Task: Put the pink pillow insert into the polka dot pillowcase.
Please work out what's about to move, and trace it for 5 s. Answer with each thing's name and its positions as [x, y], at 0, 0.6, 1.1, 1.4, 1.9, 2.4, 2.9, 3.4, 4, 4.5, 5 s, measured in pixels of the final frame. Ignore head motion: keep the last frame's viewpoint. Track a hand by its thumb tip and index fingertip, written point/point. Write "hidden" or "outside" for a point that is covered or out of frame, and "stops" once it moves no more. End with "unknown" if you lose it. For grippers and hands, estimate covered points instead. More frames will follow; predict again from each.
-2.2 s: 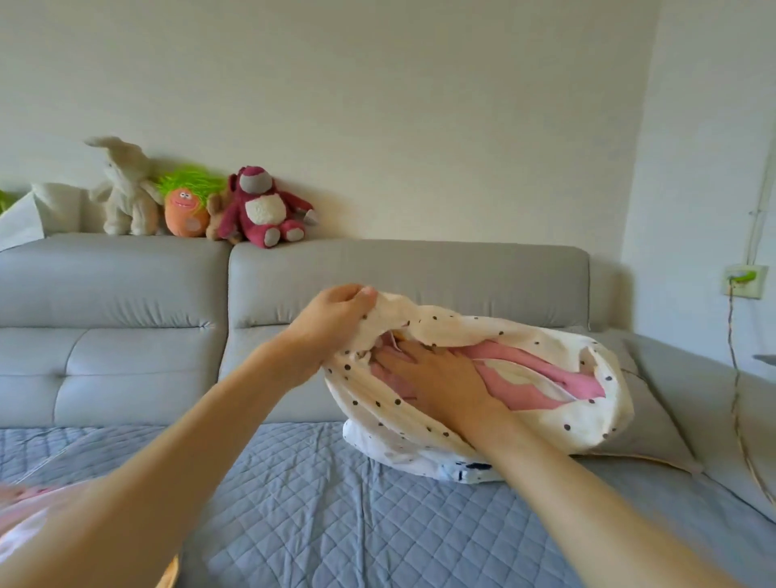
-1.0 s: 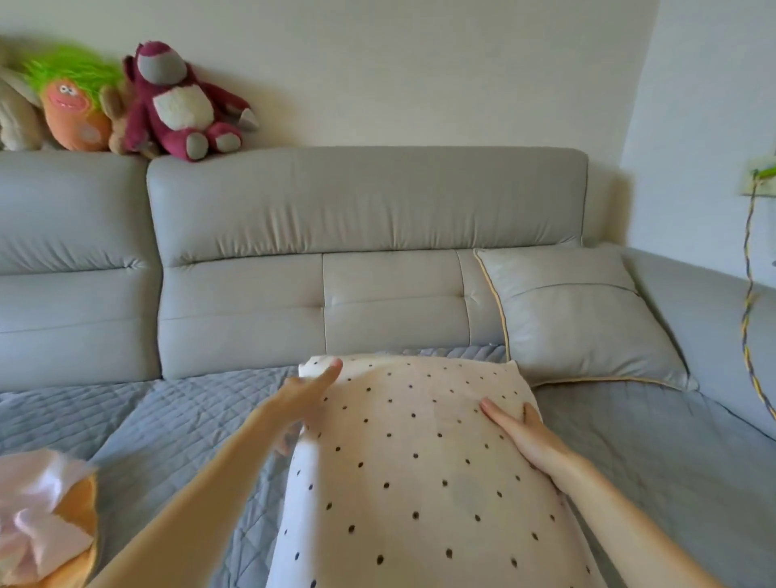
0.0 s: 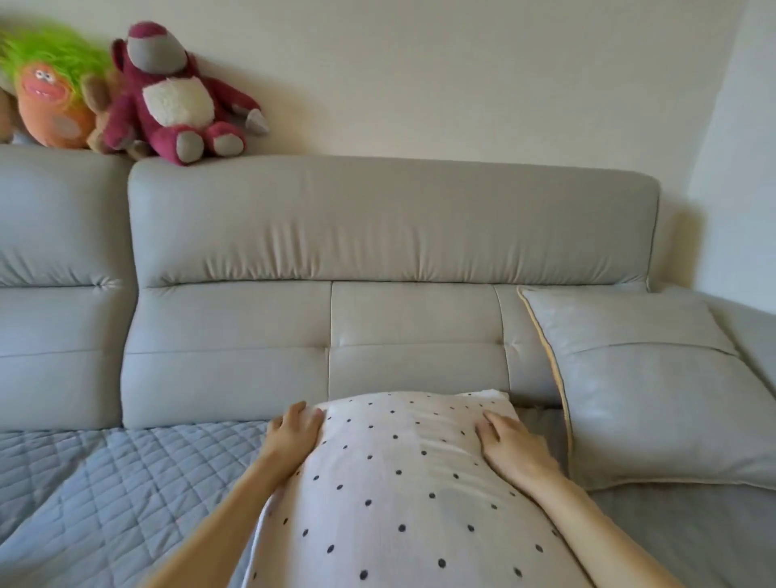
white polka dot pillowcase: [410, 491] outside outside outside outside outside outside outside outside hidden outside
left hand: [321, 411]/[304, 408] outside outside outside [609, 559]/[668, 551] [600, 455]/[642, 439] [603, 373]/[599, 430] [707, 442]/[678, 481] outside unknown
right hand: [479, 419]/[481, 416] outside/[602, 587] unknown

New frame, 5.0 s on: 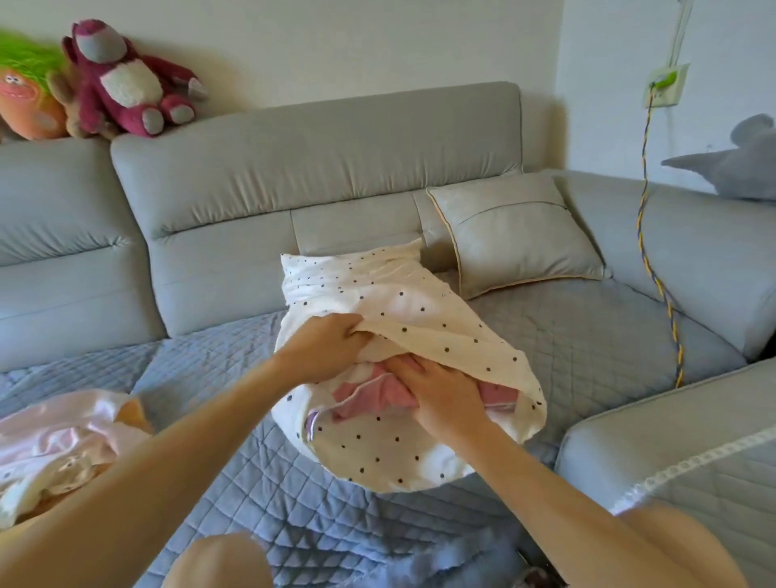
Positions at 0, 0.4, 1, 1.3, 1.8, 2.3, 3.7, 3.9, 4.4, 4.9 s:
white polka dot pillowcase: [394, 339] [417, 341] [389, 393] [376, 341] [365, 313] [369, 319] [356, 217] [363, 310] [363, 340] [361, 337]
pink pillow insert: [388, 394] [424, 401] hidden hidden hidden hidden [507, 275] [497, 357] [483, 367] [424, 408]
left hand: [365, 325]/[366, 342] [403, 319]/[395, 337] [385, 485]/[395, 490] [340, 305]/[336, 292] [298, 268]/[276, 274] [263, 292]/[269, 303] [304, 211]/[358, 219] [290, 312]/[323, 327] [394, 390]/[349, 341] [357, 413]/[342, 354]
right hand: [408, 384]/[382, 351] [436, 404]/[408, 354] [440, 385]/[429, 356] [402, 303]/[409, 283] [392, 241]/[407, 242] [398, 230]/[409, 239] [397, 235]/[366, 245] [365, 412]/[351, 390] [493, 332]/[495, 290] [495, 381]/[498, 387]

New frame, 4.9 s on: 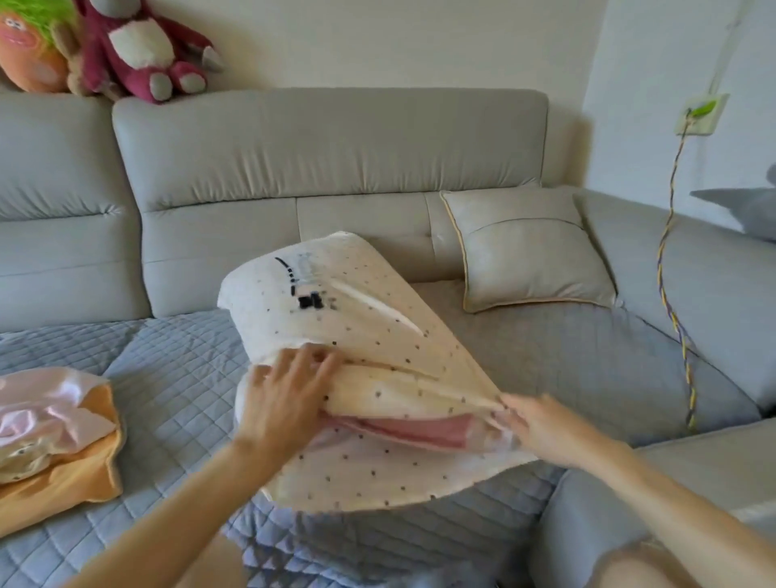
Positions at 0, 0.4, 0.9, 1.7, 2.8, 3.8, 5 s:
white polka dot pillowcase: [358, 346] [351, 369] [325, 400] [321, 419] [308, 460] [336, 334] [340, 284]
pink pillow insert: [418, 432] [400, 453] [402, 532] [432, 534] outside hidden hidden
left hand: [345, 430]/[334, 363] [258, 445]/[263, 439] [227, 536]/[206, 515] [167, 586]/[221, 526] outside [326, 289]/[318, 276] [251, 210]/[241, 204]
right hand: [498, 410]/[500, 416] [492, 400]/[470, 374] [410, 487]/[423, 456] [461, 492]/[416, 472] [477, 578]/[478, 585] [358, 296]/[373, 287] [391, 199]/[395, 208]

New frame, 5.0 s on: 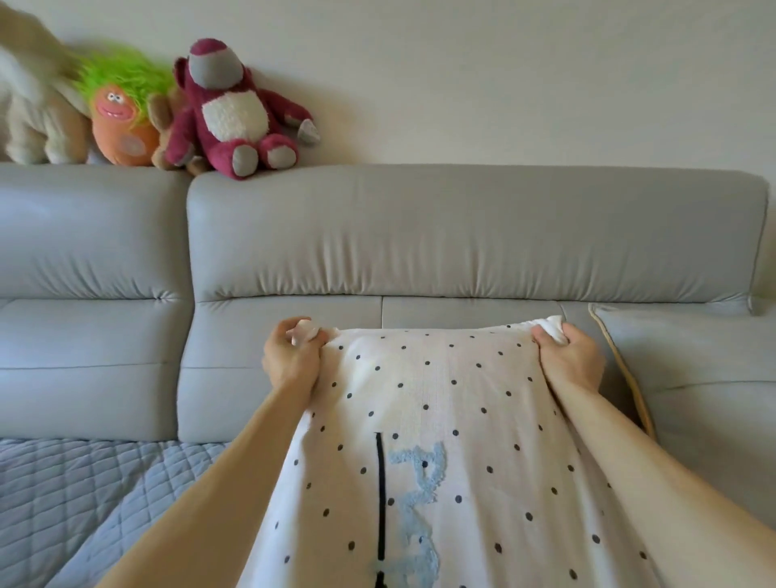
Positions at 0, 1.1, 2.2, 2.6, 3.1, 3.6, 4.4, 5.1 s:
white polka dot pillowcase: [443, 467] outside outside outside outside outside outside outside
left hand: [322, 329]/[310, 318] outside outside outside outside unknown
right hand: [539, 329]/[543, 344] outside outside outside outside outside outside outside

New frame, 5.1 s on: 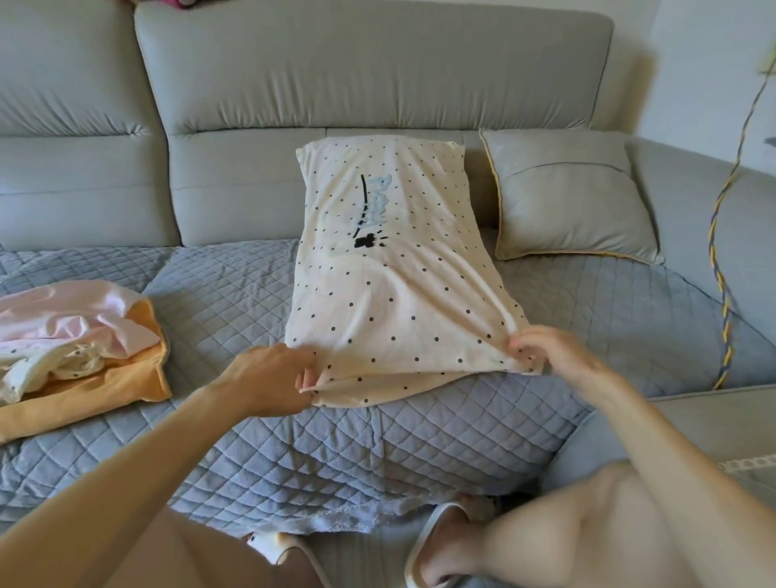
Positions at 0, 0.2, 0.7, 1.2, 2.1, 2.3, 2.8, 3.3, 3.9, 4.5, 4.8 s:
white polka dot pillowcase: [394, 273] [397, 272] [484, 238] [478, 319] [398, 266] [395, 286] [391, 266] [389, 261] [400, 249] [393, 258] [390, 261]
pink pillow insert: hidden hidden hidden [483, 409] hidden hidden hidden hidden [390, 308] stops
left hand: [314, 387]/[312, 382] [360, 312]/[344, 311] [420, 106]/[456, 167] [405, 297]/[358, 297] [343, 228]/[328, 206] [336, 246]/[318, 238] [435, 339]/[455, 327] [463, 352]/[494, 322] [516, 249]/[508, 240] [471, 347]/[446, 343] [401, 350]/[400, 341]
right hand: [507, 332]/[513, 349] [486, 287]/[501, 321] [521, 128]/[525, 109] [407, 364]/[403, 352] [459, 251]/[472, 242] [451, 244]/[476, 261] [497, 361]/[527, 298] [524, 329]/[550, 343] [531, 291]/[536, 302] [521, 311]/[518, 314] [481, 318]/[474, 321]

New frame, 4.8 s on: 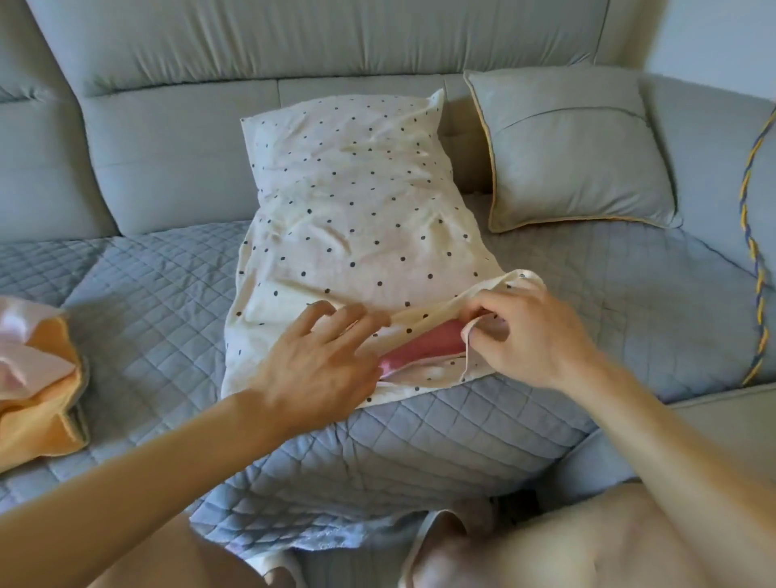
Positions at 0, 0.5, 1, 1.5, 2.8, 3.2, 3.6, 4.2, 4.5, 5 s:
white polka dot pillowcase: [358, 249] [366, 259] [354, 255] [350, 247] [337, 240] [322, 261] [326, 263] [311, 266] [318, 261] [318, 256]
left hand: [373, 369]/[372, 356] [340, 399]/[361, 376] [360, 388]/[353, 383] [276, 359]/[264, 366] [221, 321]/[217, 329] [164, 348]/[149, 356] [127, 373]/[167, 367] [186, 371]/[186, 359] [176, 363]/[178, 351] [206, 327]/[221, 320]
right hand: [473, 324]/[463, 327] [473, 457]/[461, 407] [461, 333]/[448, 328] [423, 318]/[420, 321] [230, 345]/[245, 336] [240, 364]/[255, 369] [186, 389]/[209, 391] [195, 363]/[218, 389] [196, 364]/[201, 348] [187, 361]/[216, 394]

